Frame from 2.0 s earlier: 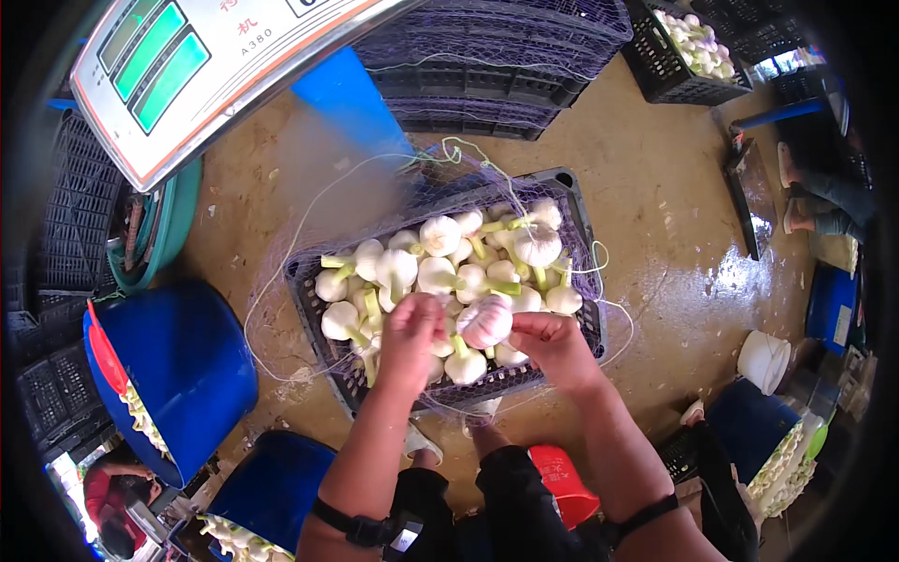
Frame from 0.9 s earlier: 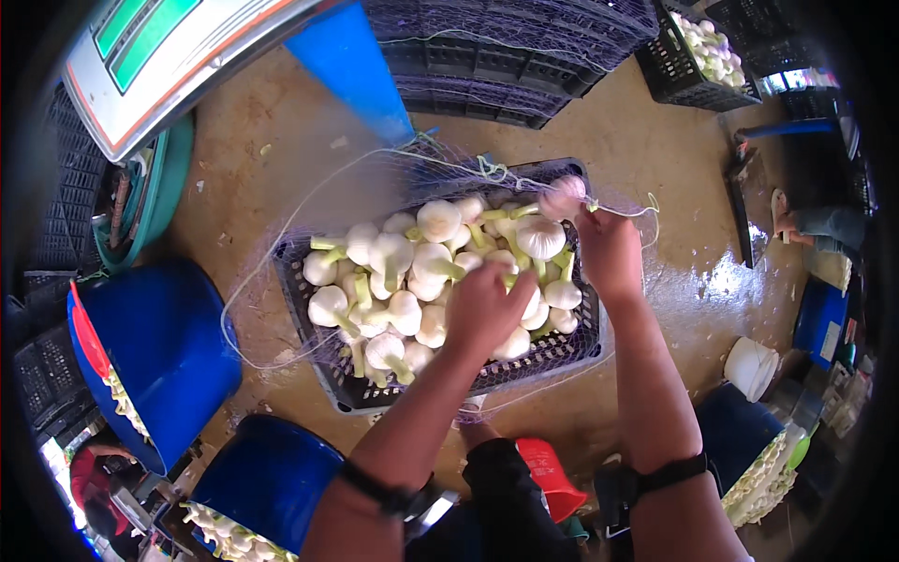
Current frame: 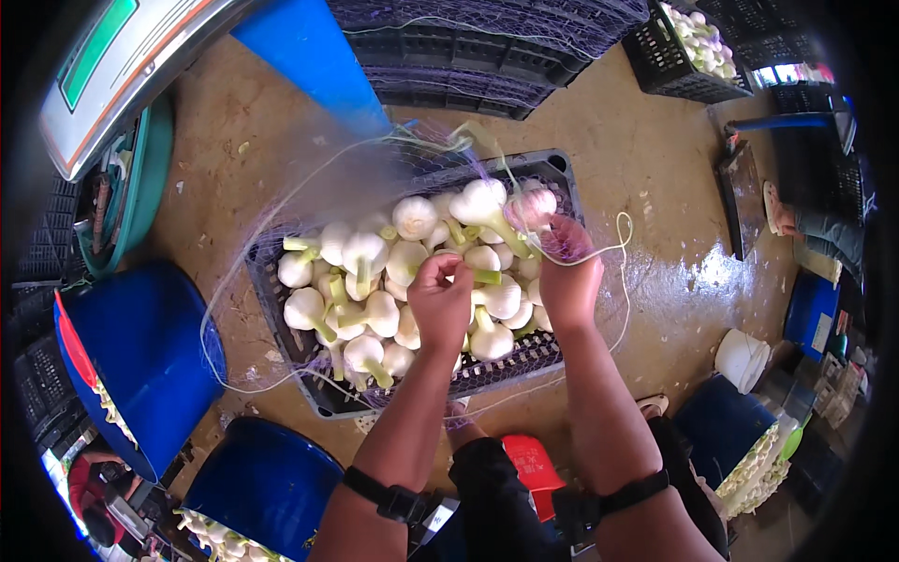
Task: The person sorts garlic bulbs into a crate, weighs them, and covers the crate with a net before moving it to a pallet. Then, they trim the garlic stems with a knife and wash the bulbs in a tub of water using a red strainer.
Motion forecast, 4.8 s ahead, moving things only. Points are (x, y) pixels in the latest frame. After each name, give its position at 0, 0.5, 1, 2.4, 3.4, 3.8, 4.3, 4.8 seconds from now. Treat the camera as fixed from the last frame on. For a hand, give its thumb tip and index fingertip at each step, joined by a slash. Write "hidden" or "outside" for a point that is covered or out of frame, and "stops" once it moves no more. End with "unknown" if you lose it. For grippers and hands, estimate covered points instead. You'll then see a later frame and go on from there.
purple net with drawstring: (421, 190) (423, 192) (423, 192) (438, 201) (195, 559) (341, 382) (414, 321) (446, 281)
pink-striped garlic bulb: (531, 208) (535, 217) (511, 220) (511, 220) hidden hidden hidden hidden
large white garlic bulb: (479, 202) (473, 199) (468, 201) (493, 248) stops
left hand: (468, 262)/(453, 248) (479, 225)/(473, 220) (464, 258)/(463, 243) (473, 278)/(457, 246) (143, 554)/outside outside outside outside
right hand: (551, 232)/(555, 224) (556, 237)/(561, 222) (530, 240)/(536, 222) (642, 249)/(694, 214) outside (407, 272)/(433, 264) (492, 293)/(506, 280) (455, 254)/(455, 232)

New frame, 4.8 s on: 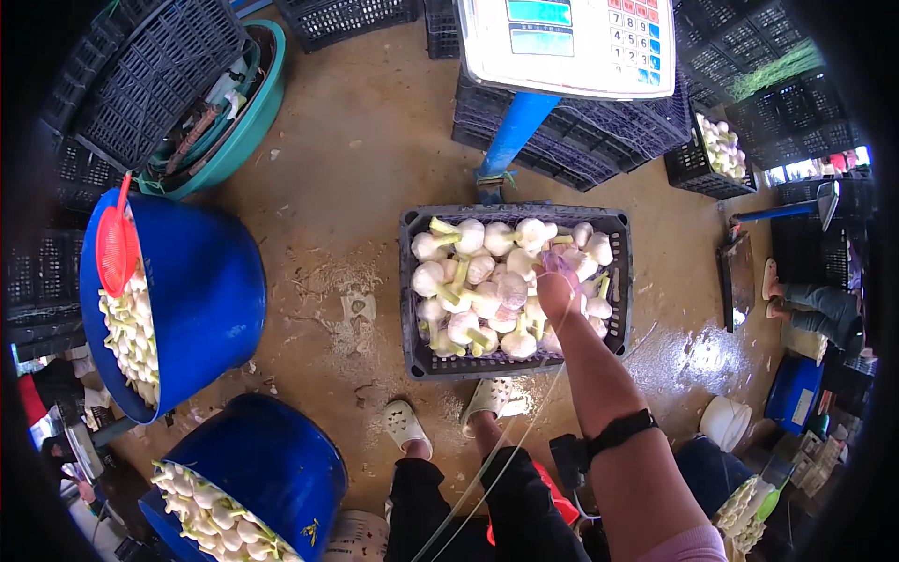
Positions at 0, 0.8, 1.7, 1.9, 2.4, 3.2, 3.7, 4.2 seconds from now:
purple net with drawstring: (548, 277) (531, 320) (534, 311) (535, 330) (552, 317) (561, 326) (552, 308) (537, 297)
left hand: outside outside (373, 415)/(370, 402) (490, 351)/(486, 338) (542, 366)/(532, 362) (541, 336)/(564, 275) (549, 309)/(552, 299) (531, 289)/(529, 285)
right hand: (540, 269)/(542, 254) (545, 347)/(545, 331) (556, 439)/(549, 449) (569, 440)/(567, 445) (577, 447)/(570, 448) (560, 342)/(551, 343) (581, 291)/(576, 304) (639, 372)/(637, 373)

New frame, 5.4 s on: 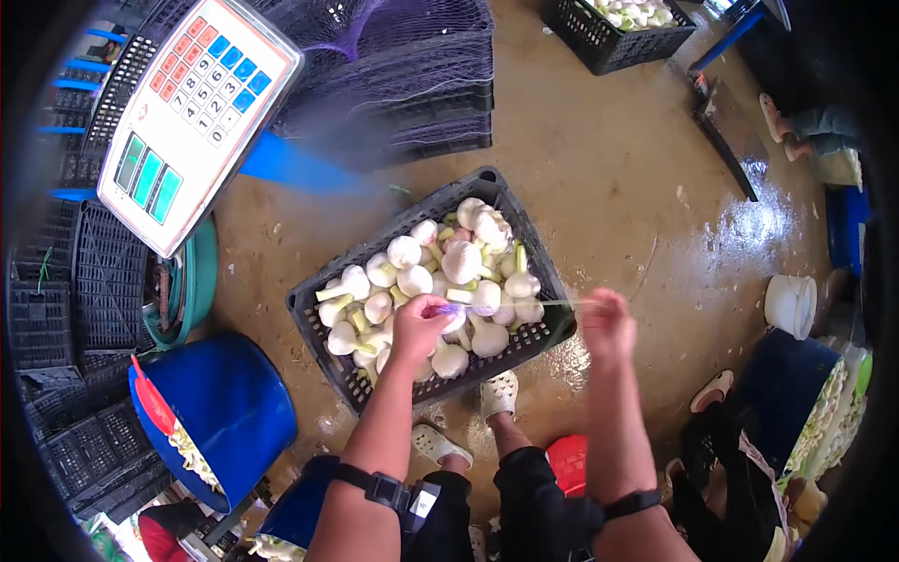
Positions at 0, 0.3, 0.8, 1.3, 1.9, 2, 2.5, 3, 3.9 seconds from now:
black crate of garlic: (431, 294) (431, 294) (431, 294) (431, 294) (433, 318) (423, 329) (66, 379) hidden (76, 87)
purple net with drawstring: (449, 308) (463, 309) (416, 327) (405, 334) (458, 332) (445, 354) hidden hidden (83, 77)
left hand: (457, 314)/(453, 300) (464, 306)/(461, 296) (451, 449)/(476, 427) (265, 485)/(236, 482) (354, 349)/(366, 359) (345, 346)/(359, 354) (99, 440)/(107, 446) (39, 258)/(44, 264) (55, 148)/(58, 150)
right hand: (626, 296)/(621, 298) (640, 432)/(633, 450) (580, 463)/(533, 505) (514, 304)/(525, 289) (543, 248)/(559, 256) (559, 273)/(575, 284) (78, 402)/(97, 438) unknown

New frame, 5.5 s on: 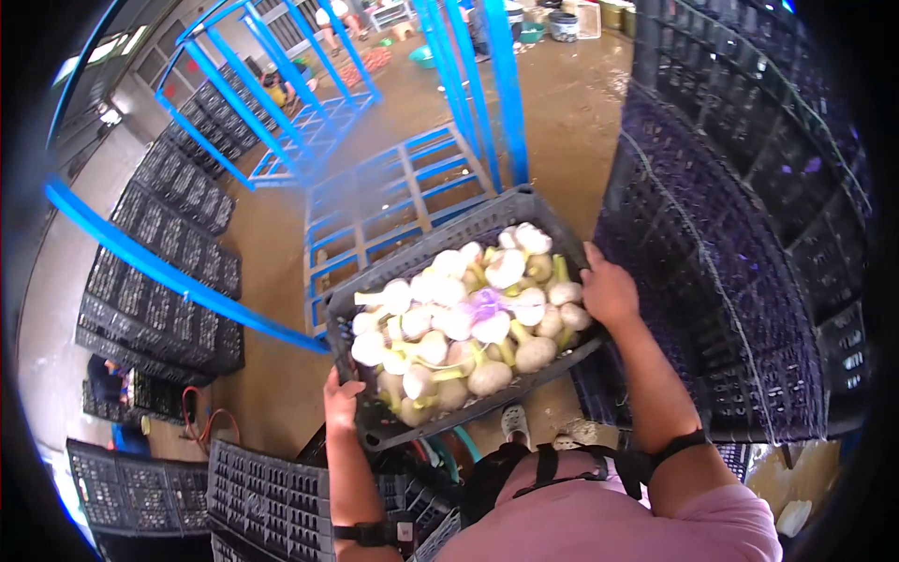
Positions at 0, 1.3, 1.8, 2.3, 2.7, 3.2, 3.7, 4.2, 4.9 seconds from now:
black crate of garlic: (464, 318) (469, 318) (469, 320) (463, 313) (564, 354) stops
purple net with drawstring: (482, 303) (502, 299) (491, 307) (476, 309) (495, 318) (528, 334) (578, 358) (578, 358) hidden
empty crate with purple netting: (718, 473) (718, 473) (718, 473) (718, 473) (718, 473) (718, 473) (718, 473) (691, 455) (714, 448)
right hand: (586, 275)/(590, 248) (580, 265)/(590, 233) (575, 273)/(594, 242) (575, 275)/(594, 248) (672, 460)/(710, 426) unknown

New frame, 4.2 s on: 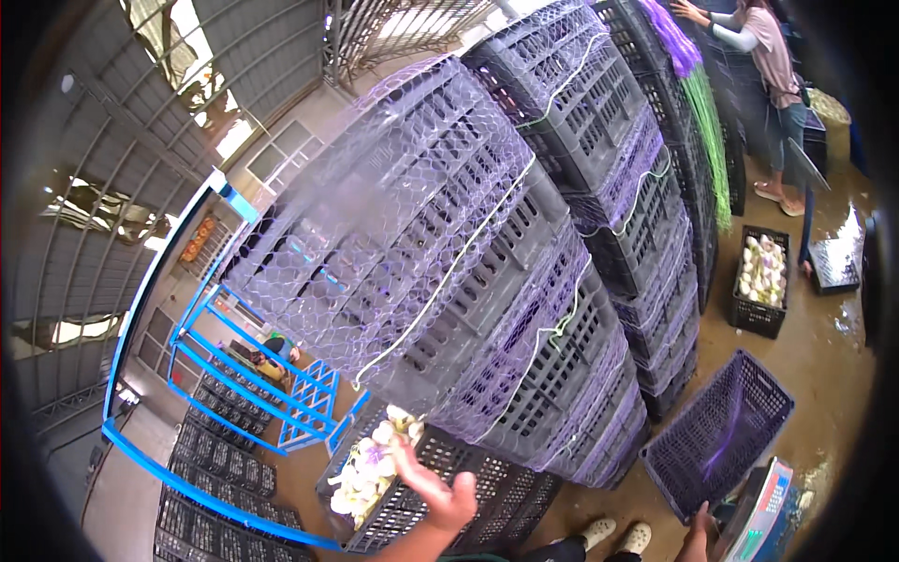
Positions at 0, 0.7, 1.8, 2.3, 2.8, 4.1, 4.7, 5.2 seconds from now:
empty crate with purple netting: (719, 436) (720, 416) hidden hidden hidden hidden hidden hidden
left hand: (474, 473)/(402, 444) (507, 553)/(510, 536) (733, 473)/(733, 457) (773, 474)/(771, 447) (775, 460)/(766, 450) (766, 480)/(766, 464) (780, 535)/(779, 527) unknown
right hand: (708, 497)/(706, 506) (711, 472)/(729, 464) unknown

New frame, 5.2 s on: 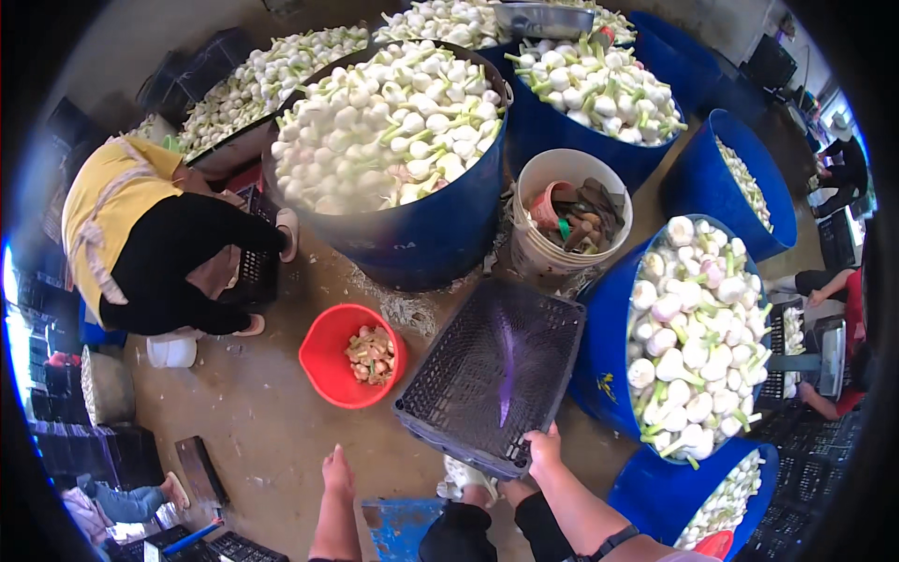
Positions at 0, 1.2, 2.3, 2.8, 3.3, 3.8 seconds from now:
empty crate with purple netting: (494, 374) (452, 333) stops
red bucket: (353, 355) (349, 422) (342, 425) stops
red strainer: (714, 545) (714, 545) (721, 512) (442, 280) (420, 94) (432, 154)
scoopful of garlic bulbs: hidden hidden hidden hidden (397, 184) (420, 198)
left hand: (341, 443)/(345, 451) (351, 449)/(334, 440) (631, 514)/(625, 481) (388, 312)/(383, 286) (325, 175)/(339, 192) (328, 180)/(351, 194)
right hand: (526, 435)/(536, 412) (517, 464)/(517, 461) (659, 555)/(669, 549) (525, 341)/(539, 311) (462, 68)/(444, 45) (462, 155)/(460, 143)

